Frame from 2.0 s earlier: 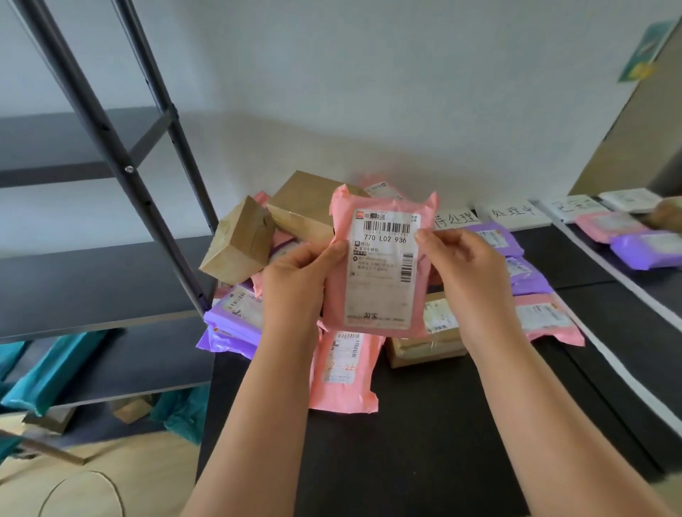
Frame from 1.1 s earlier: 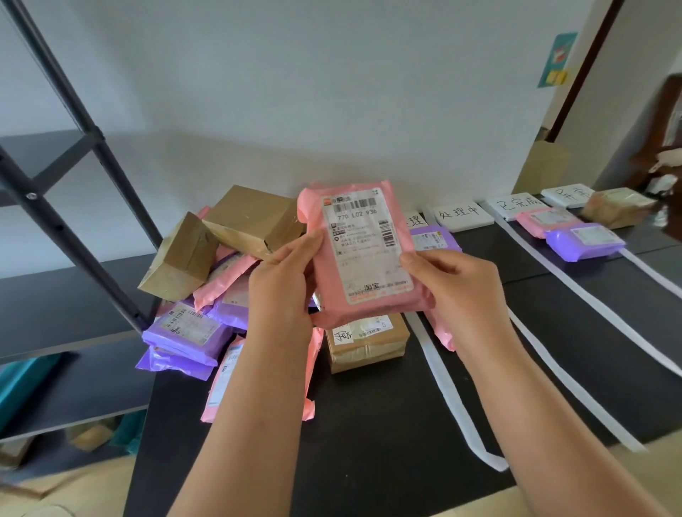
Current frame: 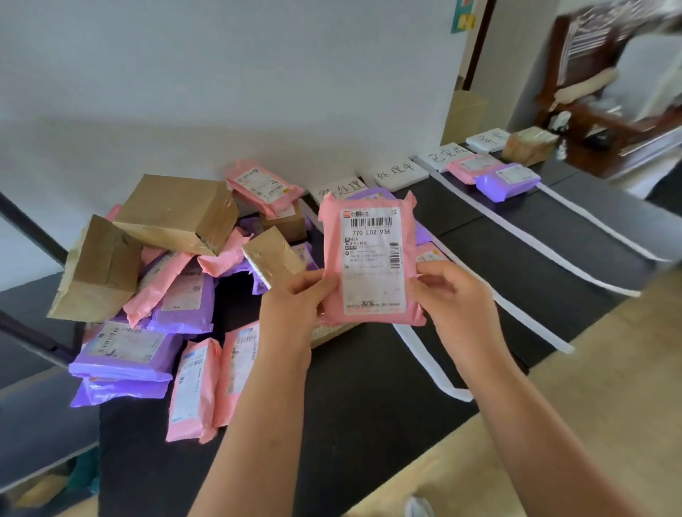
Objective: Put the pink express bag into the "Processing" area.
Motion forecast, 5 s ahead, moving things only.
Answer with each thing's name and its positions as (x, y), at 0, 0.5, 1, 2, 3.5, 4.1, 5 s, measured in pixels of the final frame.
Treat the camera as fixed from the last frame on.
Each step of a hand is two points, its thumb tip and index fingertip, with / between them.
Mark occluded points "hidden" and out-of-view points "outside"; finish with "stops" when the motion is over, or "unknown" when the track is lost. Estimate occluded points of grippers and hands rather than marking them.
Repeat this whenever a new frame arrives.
pink express bag with white label: (370, 259) (501, 295) (623, 290) (543, 192) (426, 188) stops
left hand: (335, 278)/(338, 273) (498, 283)/(493, 276) (623, 267)/(571, 248) (542, 188)/(534, 192) (436, 191)/(425, 185) (474, 196)/(453, 183) (434, 319)/(400, 307)
right hand: (407, 279)/(409, 271) (577, 276)/(575, 254) outside (599, 178)/(597, 174) (459, 180)/(453, 176) (495, 181)/(483, 170) (456, 278)/(434, 257)

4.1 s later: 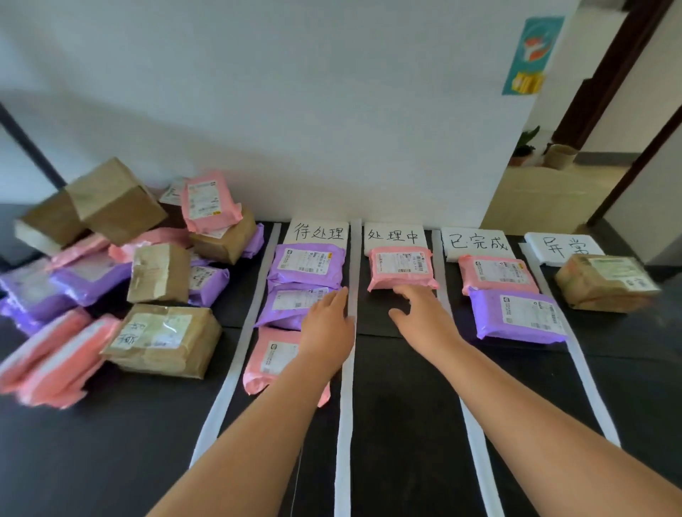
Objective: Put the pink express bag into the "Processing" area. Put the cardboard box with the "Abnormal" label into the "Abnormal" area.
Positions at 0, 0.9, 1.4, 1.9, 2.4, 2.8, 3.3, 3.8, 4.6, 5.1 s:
cardboard box with "Abnormal" label: (163, 339) (163, 339) (163, 339) (170, 341) (173, 358) (176, 371) (175, 385) (173, 408) (69, 255) outside
left hand: (349, 313)/(341, 284) (82, 441)/(72, 401) (30, 417)/(43, 385) (82, 353)/(97, 330) (89, 373)/(95, 364) (97, 368)/(107, 340) (100, 372)/(107, 358) (95, 399)/(89, 413) outside outside
right hand: (392, 308)/(393, 285) (156, 409)/(166, 366) (95, 425)/(127, 383) (154, 357)/(190, 340) (158, 365)/(183, 357) (157, 384)/(184, 363) (148, 400)/(158, 420) (138, 419)/(163, 423) outside outside

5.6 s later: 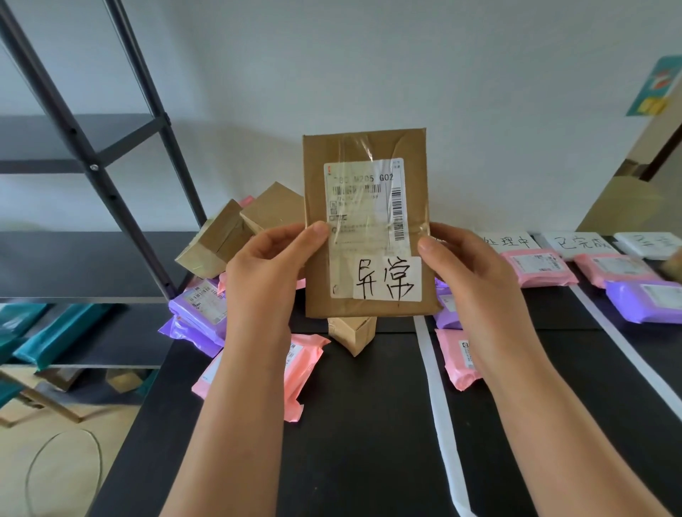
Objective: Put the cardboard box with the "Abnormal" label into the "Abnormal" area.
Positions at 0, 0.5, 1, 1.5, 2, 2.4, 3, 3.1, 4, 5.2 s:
cardboard box with "Abnormal" label: (369, 224) (371, 228) (388, 237) (401, 231) (451, 290) (647, 405) outside outside outside outside
left hand: (323, 225)/(316, 226) (320, 225)/(323, 233) (334, 231)/(326, 226) (348, 229)/(332, 220) (404, 276)/(400, 276) (601, 371)/(588, 368) outside outside outside outside
right hand: (424, 241)/(421, 226) (442, 233)/(428, 227) (453, 224)/(437, 224) (471, 221)/(446, 222) (504, 321)/(498, 300) outside outside outside outside outside

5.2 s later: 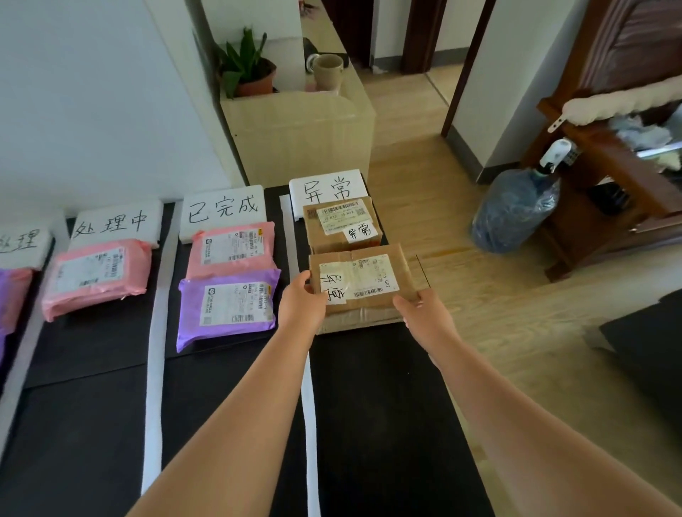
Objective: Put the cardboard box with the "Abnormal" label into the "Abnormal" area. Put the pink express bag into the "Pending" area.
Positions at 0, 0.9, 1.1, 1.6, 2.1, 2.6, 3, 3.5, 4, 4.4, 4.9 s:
cardboard box with "Abnormal" label: (360, 286) (358, 276) (356, 258) stops
left hand: (322, 292)/(308, 268) (324, 323)/(330, 310) (322, 375)/(316, 335) outside/(89, 469) outside unknown
right hand: (397, 296)/(408, 294) (402, 313)/(405, 301) (380, 348)/(381, 329) outside/(174, 440) outside outside outside outside outside outside outside

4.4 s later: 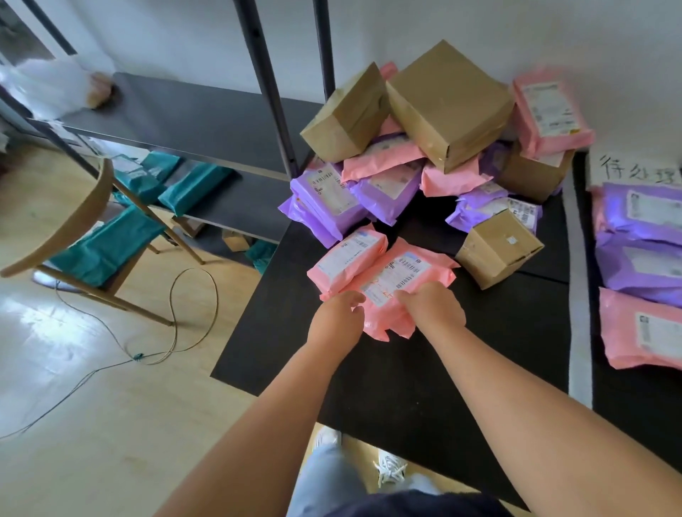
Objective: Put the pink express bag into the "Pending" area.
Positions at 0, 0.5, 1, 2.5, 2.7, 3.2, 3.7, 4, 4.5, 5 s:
pink express bag with red handwriting: (396, 285) (410, 270) (507, 167) (542, 161) (550, 169) (634, 151) (624, 123) (605, 117) (616, 296) outside
left hand: (355, 303)/(362, 294) (360, 266)/(373, 260) (435, 155)/(433, 149) outside/(499, 24) outside/(507, 32) (534, 84)/(514, 73) (501, 90)/(498, 100) (476, 95)/(481, 99) (529, 254)/(542, 244) outside
right hand: (400, 290)/(423, 302) (430, 270)/(425, 272) (562, 186)/(558, 182) outside/(658, 174) outside outside outside (627, 192)/(635, 205) outside outside

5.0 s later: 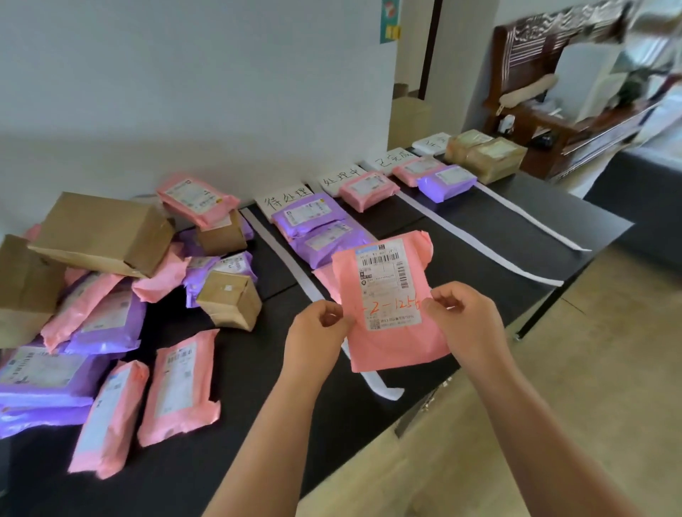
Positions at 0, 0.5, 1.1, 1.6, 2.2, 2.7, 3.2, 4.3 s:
pink express bag with red handwriting: (388, 302) (412, 317) (398, 316) (390, 315) (390, 317) (403, 309) stops
pink express bag with white label: (179, 386) (179, 386) (179, 386) (179, 386) (179, 386) (179, 386) (179, 386) (199, 392)
left hand: (352, 315)/(349, 316) (382, 316)/(380, 309) (370, 321)/(368, 310) (384, 333)/(375, 318) (371, 328)/(354, 318) (290, 343)/(272, 336) (155, 410)/(157, 393) (184, 420)/(197, 401)
right hand: (426, 301)/(424, 299) (448, 313)/(443, 311) (410, 327)/(407, 326) (426, 308)/(423, 299) (417, 301)/(415, 289) (350, 299)/(344, 293) (242, 366)/(242, 349) (227, 386)/(226, 389)

